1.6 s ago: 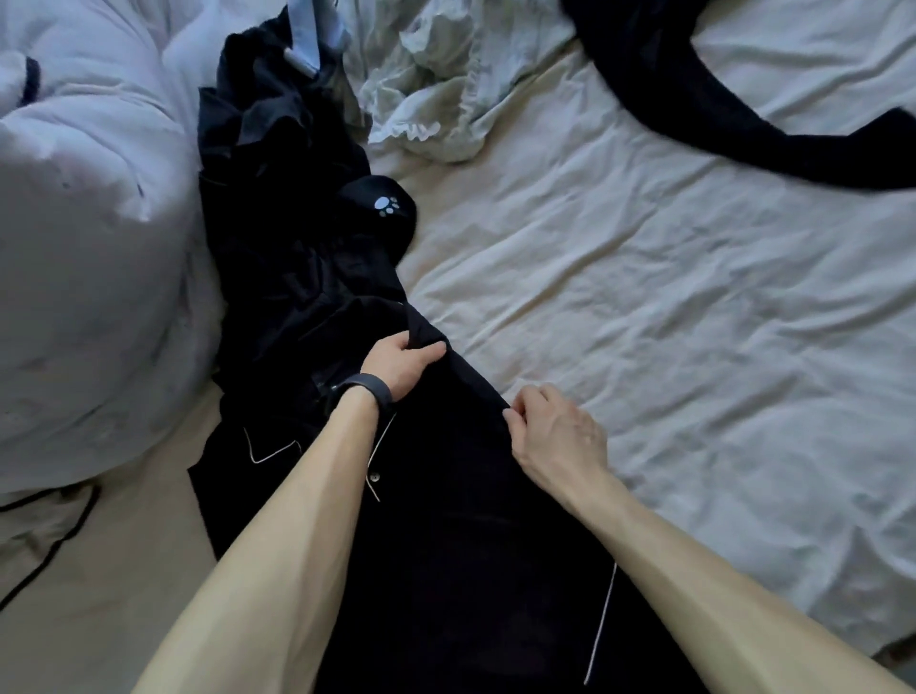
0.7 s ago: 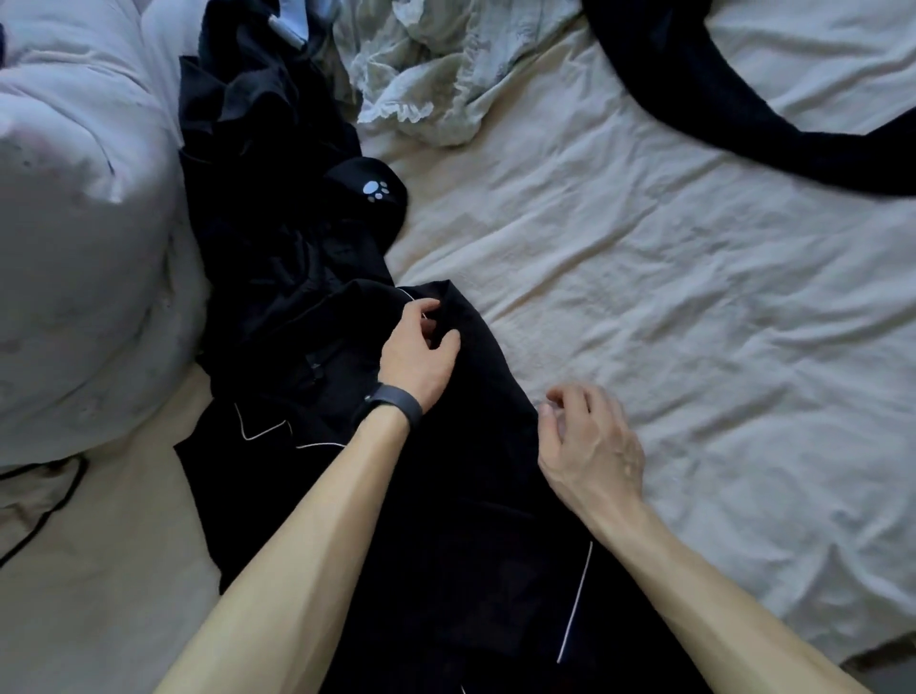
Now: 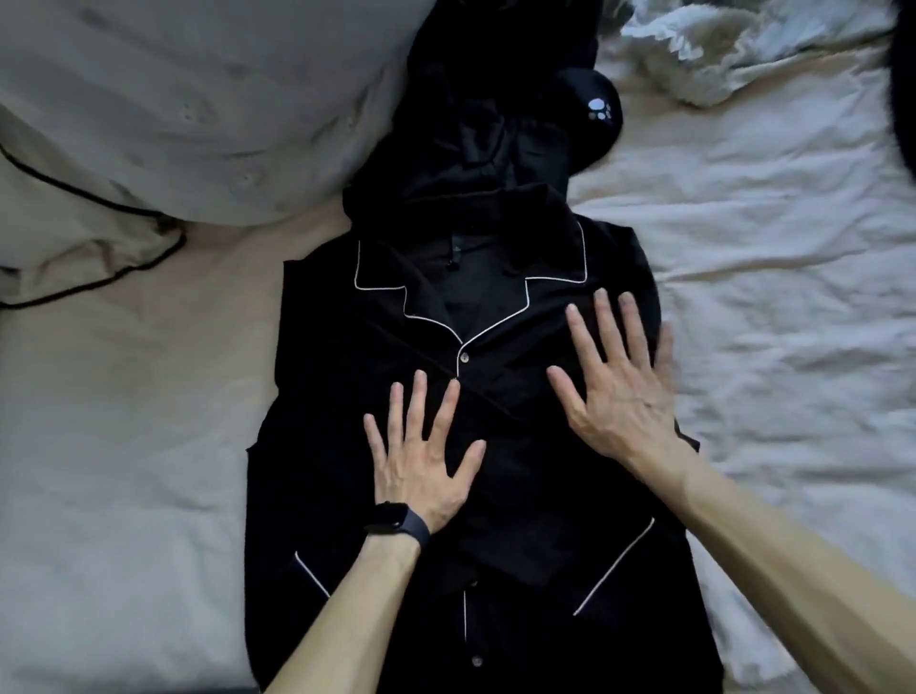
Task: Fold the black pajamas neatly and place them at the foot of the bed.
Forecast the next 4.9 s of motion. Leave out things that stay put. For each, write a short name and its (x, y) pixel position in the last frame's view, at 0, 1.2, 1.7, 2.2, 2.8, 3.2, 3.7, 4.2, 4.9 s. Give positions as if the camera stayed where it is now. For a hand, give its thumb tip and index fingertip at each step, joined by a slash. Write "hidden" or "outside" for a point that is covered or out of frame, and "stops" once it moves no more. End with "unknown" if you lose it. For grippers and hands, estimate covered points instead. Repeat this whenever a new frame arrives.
black pajama shirt with white piping: (479, 494) (453, 497) (465, 483) (445, 643) outside outside outside (468, 471) (477, 459)
left hand: (476, 443)/(446, 383) (294, 679)/(257, 654) outside outside outside outside outside (322, 341)/(304, 321) (420, 308)/(412, 308)
right hand: (558, 368)/(582, 308) outside outside outside outside outside outside (670, 344)/(702, 339) (544, 315)/(557, 317)

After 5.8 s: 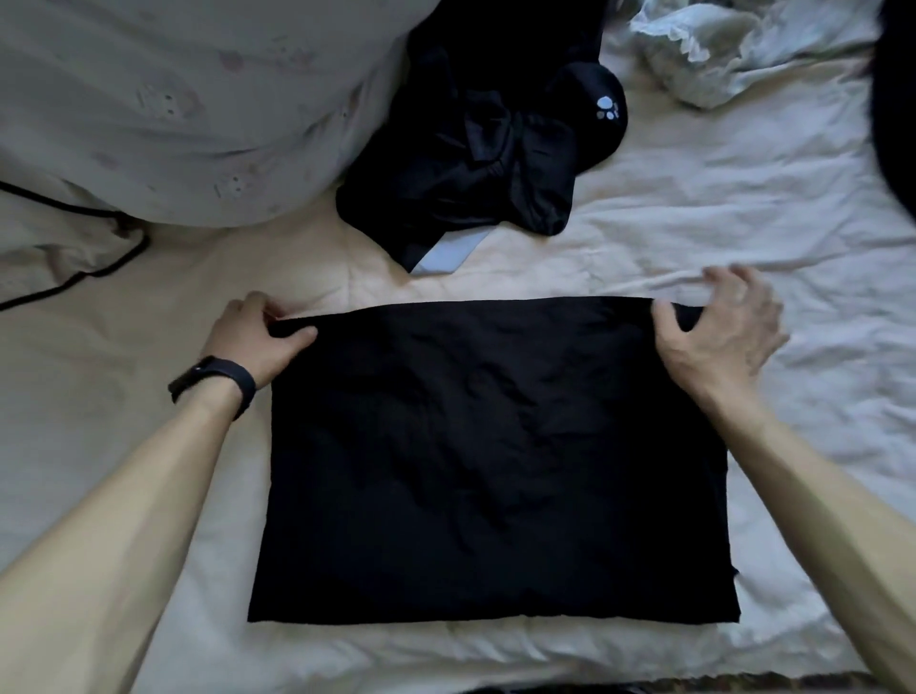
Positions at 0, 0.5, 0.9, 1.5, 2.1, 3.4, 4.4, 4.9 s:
black pajama shirt with white piping: (498, 461) (495, 455) (488, 447) (481, 449) (482, 448) (588, 509) (469, 512) (350, 501)
left hand: (319, 326)/(286, 316) (272, 336)/(260, 340) (476, 442)/(462, 386) (421, 521)/(393, 469) (629, 574)/(615, 515) (742, 600)/(745, 575) (569, 632)/(578, 601) (252, 614)/(264, 589)
right hand: (660, 303)/(702, 278) (718, 292)/(733, 294) (500, 434)/(515, 378) (553, 532)/(569, 477) (708, 573)/(720, 575) (737, 428)/(739, 449) (656, 410)/(650, 378) (307, 413)/(304, 367)

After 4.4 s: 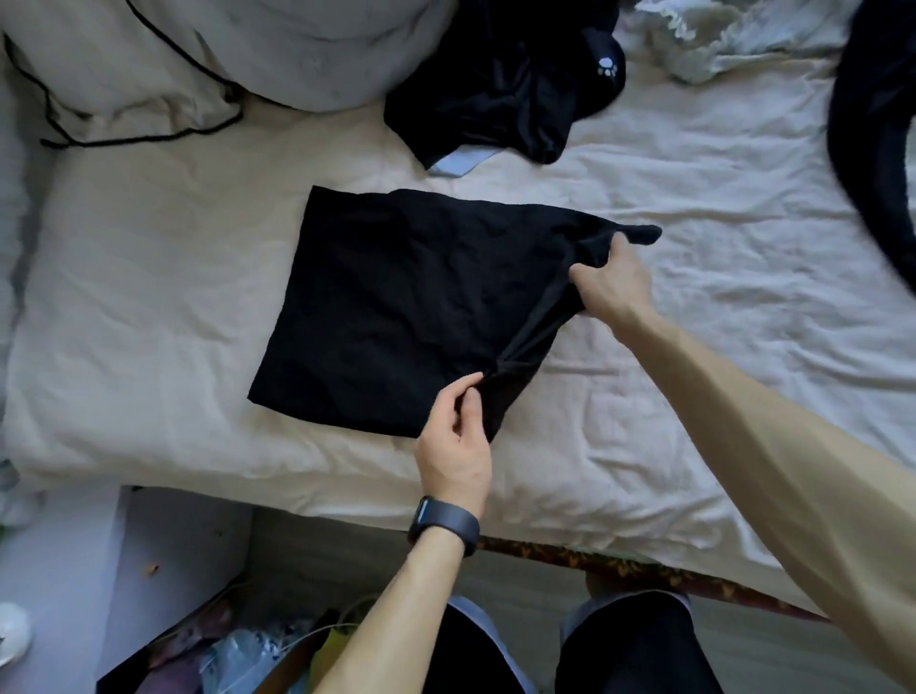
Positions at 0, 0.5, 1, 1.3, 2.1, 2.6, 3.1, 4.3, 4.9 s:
black pajama shirt with white piping: (422, 308) (342, 318) (325, 312) (328, 296) (356, 311) (356, 359) (360, 374) (356, 353) (351, 354)
left hand: (470, 391)/(482, 376) (253, 381)/(265, 375) (241, 388)/(253, 383) (241, 356)/(247, 357) (275, 359)/(279, 367) (269, 429)/(266, 421) (446, 346)/(479, 329) (338, 291)/(337, 253) (284, 422)/(261, 409)
right hand: (580, 274)/(585, 258) (327, 248)/(333, 218) (265, 248)/(301, 222) (354, 302)/(381, 291) (406, 433)/(419, 411) (402, 490)/(413, 466) (417, 498)/(422, 485) (401, 284)/(419, 250) (384, 434)/(404, 440)

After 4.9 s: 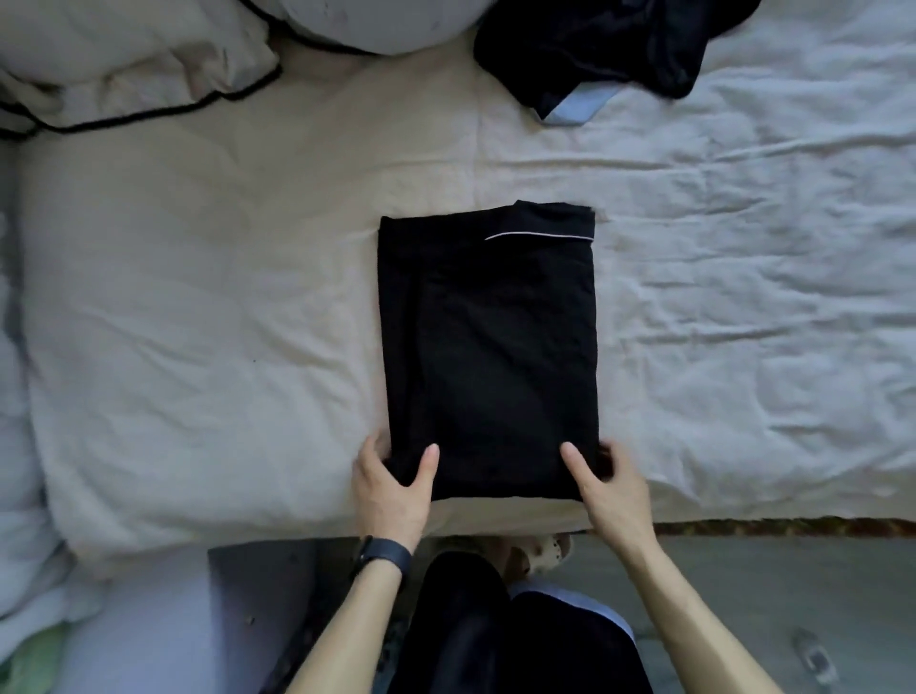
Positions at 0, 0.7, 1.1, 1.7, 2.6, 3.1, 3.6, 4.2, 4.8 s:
black pajama shirt with white piping: (491, 355) (500, 381) (513, 518) (513, 475) (523, 439) (493, 436) (505, 440) (504, 439) (530, 448)
left hand: (433, 448)/(387, 435) (419, 505)/(415, 490) (430, 657)/(426, 639) (438, 466)/(437, 453) (491, 416)/(467, 372) (440, 408)/(419, 365) (428, 417)/(386, 409) (415, 418)/(404, 400) (423, 402)/(415, 388)
right hand: (566, 443)/(576, 443) (600, 488)/(588, 491) (625, 630)/(617, 647) (625, 435)/(619, 438) (572, 394)/(589, 362) (538, 405)/(546, 362) (583, 405)/(609, 384) (586, 404)/(591, 378) (646, 419)/(652, 384)

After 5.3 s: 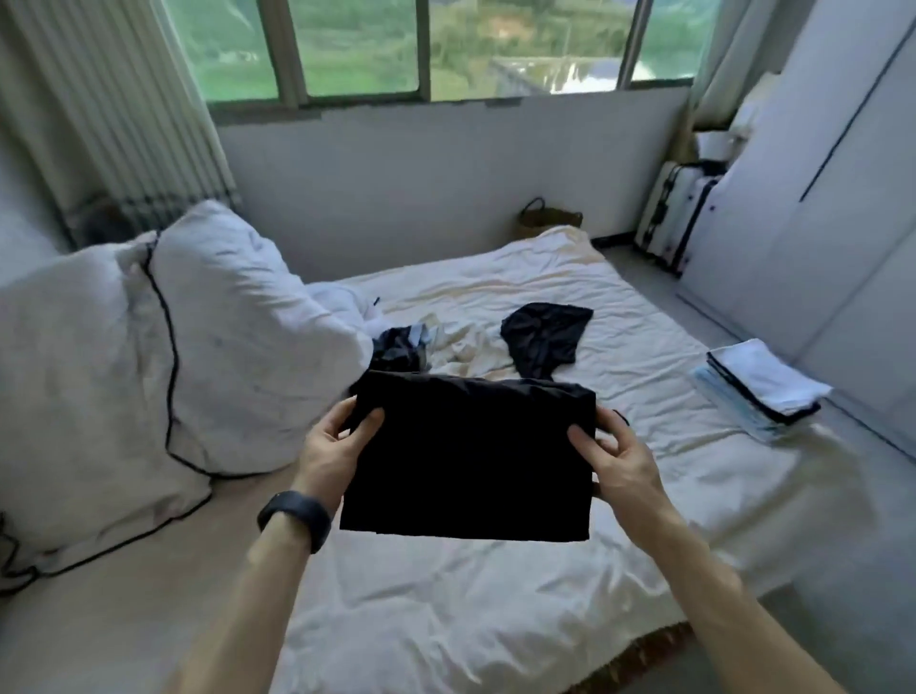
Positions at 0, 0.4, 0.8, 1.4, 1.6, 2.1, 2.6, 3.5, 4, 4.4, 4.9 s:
black pajama shirt with white piping: (469, 458) (724, 286) outside outside outside outside outside outside outside (823, 216) (740, 276)
left hand: (383, 416)/(385, 407) (627, 199)/(630, 180) (806, 145)/(816, 128) outside outside outside outside outside (891, 140)/(881, 137) (817, 223)/(810, 223) (749, 289)/(743, 294)
right hand: (570, 431)/(569, 408) outside outside outside outside outside outside outside outside (813, 189)/(804, 185) (719, 248)/(707, 251)

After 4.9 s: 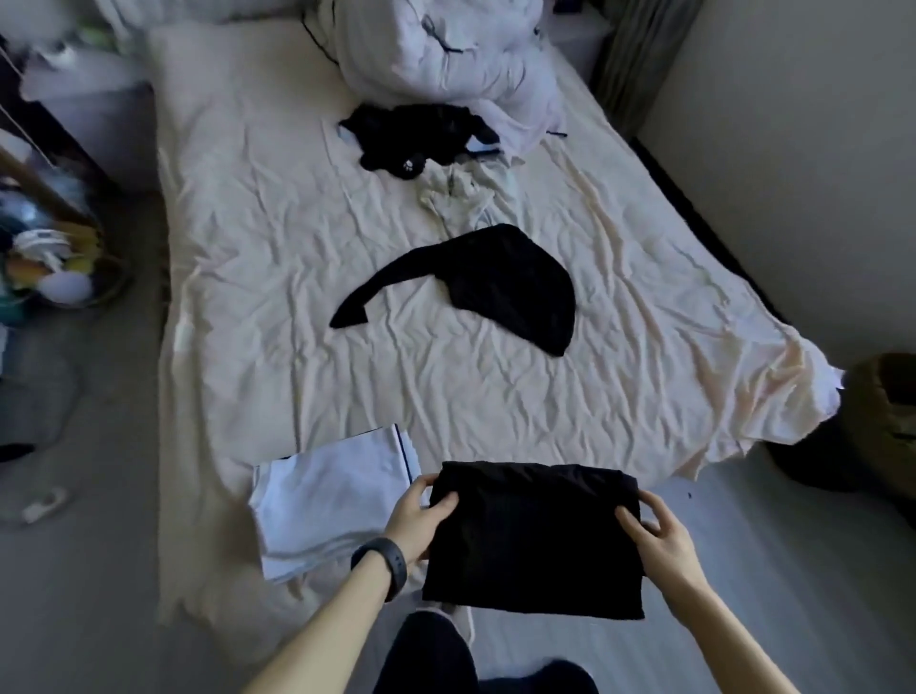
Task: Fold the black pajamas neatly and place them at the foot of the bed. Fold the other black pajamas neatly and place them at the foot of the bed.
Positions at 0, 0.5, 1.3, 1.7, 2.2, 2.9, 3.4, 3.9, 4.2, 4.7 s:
black pajama shirt with white piping: (535, 538) (517, 448) (491, 439) (487, 447) (487, 449) (485, 447) (486, 463) stops
left hand: (458, 492)/(453, 483) (452, 437)/(447, 434) (481, 439)/(459, 413) (499, 451)/(482, 420) (487, 455)/(460, 423) (484, 447)/(454, 416) (457, 413)/(444, 410) (211, 426)/(216, 372) outside outside
right hand: (620, 507)/(622, 489) (564, 412)/(564, 401) (530, 406)/(534, 391) (510, 431)/(507, 404) (508, 432)/(509, 403) (508, 431)/(509, 401) (552, 412)/(542, 392) (470, 435)/(458, 382) (144, 648)/(155, 549) outside

